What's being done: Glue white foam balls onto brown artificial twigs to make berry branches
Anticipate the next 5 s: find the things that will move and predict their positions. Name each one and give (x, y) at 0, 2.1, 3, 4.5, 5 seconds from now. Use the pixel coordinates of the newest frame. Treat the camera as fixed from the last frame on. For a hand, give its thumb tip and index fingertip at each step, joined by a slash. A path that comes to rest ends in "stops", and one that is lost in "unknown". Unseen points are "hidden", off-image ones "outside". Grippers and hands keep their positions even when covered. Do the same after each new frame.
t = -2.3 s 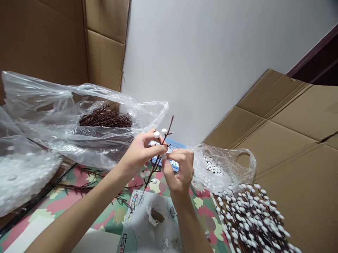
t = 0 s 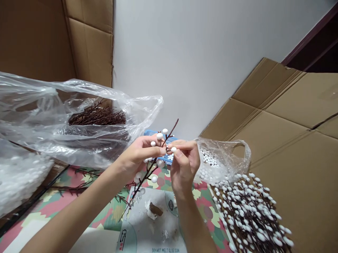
brown twig with white berries: (151, 169) (145, 165) (153, 170) (151, 163) (151, 163)
white foam ball: (174, 150) (165, 141) hidden hidden hidden
white foam ball: hidden hidden (181, 147) (170, 148) (170, 148)
left hand: (169, 151)/(162, 155) (163, 143)/(155, 149) (170, 153)/(164, 156) (166, 151)/(162, 154) (166, 151)/(163, 155)
right hand: (175, 149)/(175, 150) (162, 144)/(163, 146) (180, 147)/(184, 147) (172, 148)/(171, 147) (172, 150)/(172, 150)

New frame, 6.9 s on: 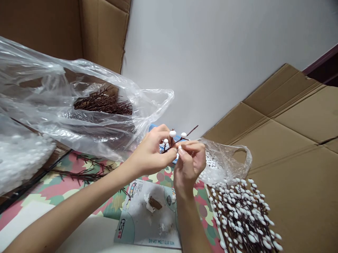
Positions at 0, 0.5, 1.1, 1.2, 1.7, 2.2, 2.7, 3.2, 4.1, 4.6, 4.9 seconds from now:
brown twig with white berries: (162, 161) (162, 161) (162, 159) (159, 159) (161, 157) (163, 161) (164, 158) (164, 159) (162, 156) (168, 172) (166, 171)
left hand: (174, 148)/(175, 154) (175, 149)/(173, 154) (177, 148)/(173, 154) (176, 148)/(172, 154) (174, 147)/(172, 152) (180, 151)/(177, 154) (180, 142)/(180, 133) (177, 138)/(172, 143) (175, 134)/(167, 141) (187, 157)/(181, 160) (184, 156)/(181, 161)
right hand: (181, 149)/(184, 152) (181, 149)/(183, 152) (183, 148)/(186, 150) (182, 149)/(184, 152) (187, 147)/(193, 143) (185, 149)/(190, 146) (183, 150)/(188, 149) (185, 140)/(184, 138) unknown

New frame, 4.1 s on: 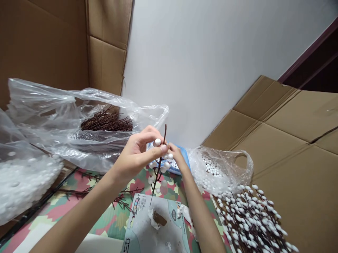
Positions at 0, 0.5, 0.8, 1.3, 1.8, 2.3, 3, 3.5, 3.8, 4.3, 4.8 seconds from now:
brown twig with white berries: (159, 167) (166, 180) (164, 180) (163, 180) (169, 182) (166, 176) (164, 178) (162, 177) (162, 177) (162, 177) (164, 176)
white foam ball: hidden (189, 163) (187, 165) (184, 164) (188, 161) (190, 168) (184, 175) (192, 166) (188, 163) (185, 163) (184, 163)
left hand: (169, 146)/(162, 153) (181, 166)/(176, 169) (179, 165)/(176, 170) (179, 165)/(176, 170) (182, 164)/(178, 167) (179, 159)/(177, 163) (179, 162)/(177, 161) (176, 160)/(174, 161) (175, 161)/(174, 163) (172, 160)/(174, 165) (172, 161)/(175, 168)

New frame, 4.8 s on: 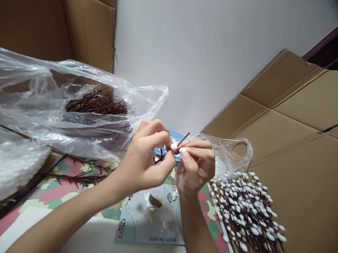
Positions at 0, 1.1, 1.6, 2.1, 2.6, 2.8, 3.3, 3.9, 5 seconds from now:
brown twig with white berries: (158, 164) (160, 173) (156, 194) outside outside outside outside outside outside
small cardboard glue applicator: (155, 202) (155, 202) (155, 202) (156, 204) (213, 228) hidden hidden hidden (153, 224)
left hand: (168, 148)/(171, 157) (174, 145)/(175, 152) (161, 153)/(159, 164) (127, 212)/(114, 237) outside outside outside outside outside
right hand: (184, 150)/(182, 154) (182, 156)/(178, 158) (183, 172)/(181, 170) (163, 199)/(163, 204) (206, 202)/(208, 205) (209, 218)/(212, 226) (203, 220)/(203, 228) (213, 224)/(214, 229) (159, 206)/(159, 208)

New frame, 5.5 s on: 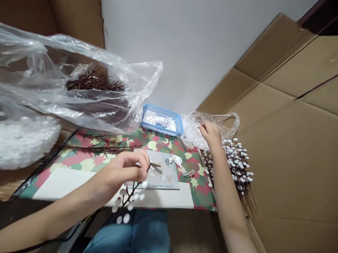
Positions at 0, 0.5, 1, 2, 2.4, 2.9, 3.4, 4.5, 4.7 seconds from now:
brown twig with white berries: (132, 193) (139, 191) (150, 158) (166, 146) (163, 150) (160, 153) (161, 157) (157, 157) (159, 158)
white foam ball: hidden hidden hidden (198, 117) (194, 124) (191, 128) (190, 127) (186, 130) (189, 126)
left hand: (146, 177)/(141, 179) (152, 182)/(146, 181) (168, 134)/(161, 137) (179, 134)/(175, 136) (177, 141)/(176, 141) (174, 140)/(178, 140) (178, 142)/(176, 143) (178, 139)/(176, 140) (180, 138)/(176, 140)
right hand: (198, 128)/(196, 130) (194, 130)/(196, 129) (196, 124)/(198, 125) (198, 121)/(197, 113) (196, 130)/(195, 119) (195, 133)/(192, 126) (191, 132)/(189, 126) (190, 133)/(188, 132) (190, 131)/(187, 125)

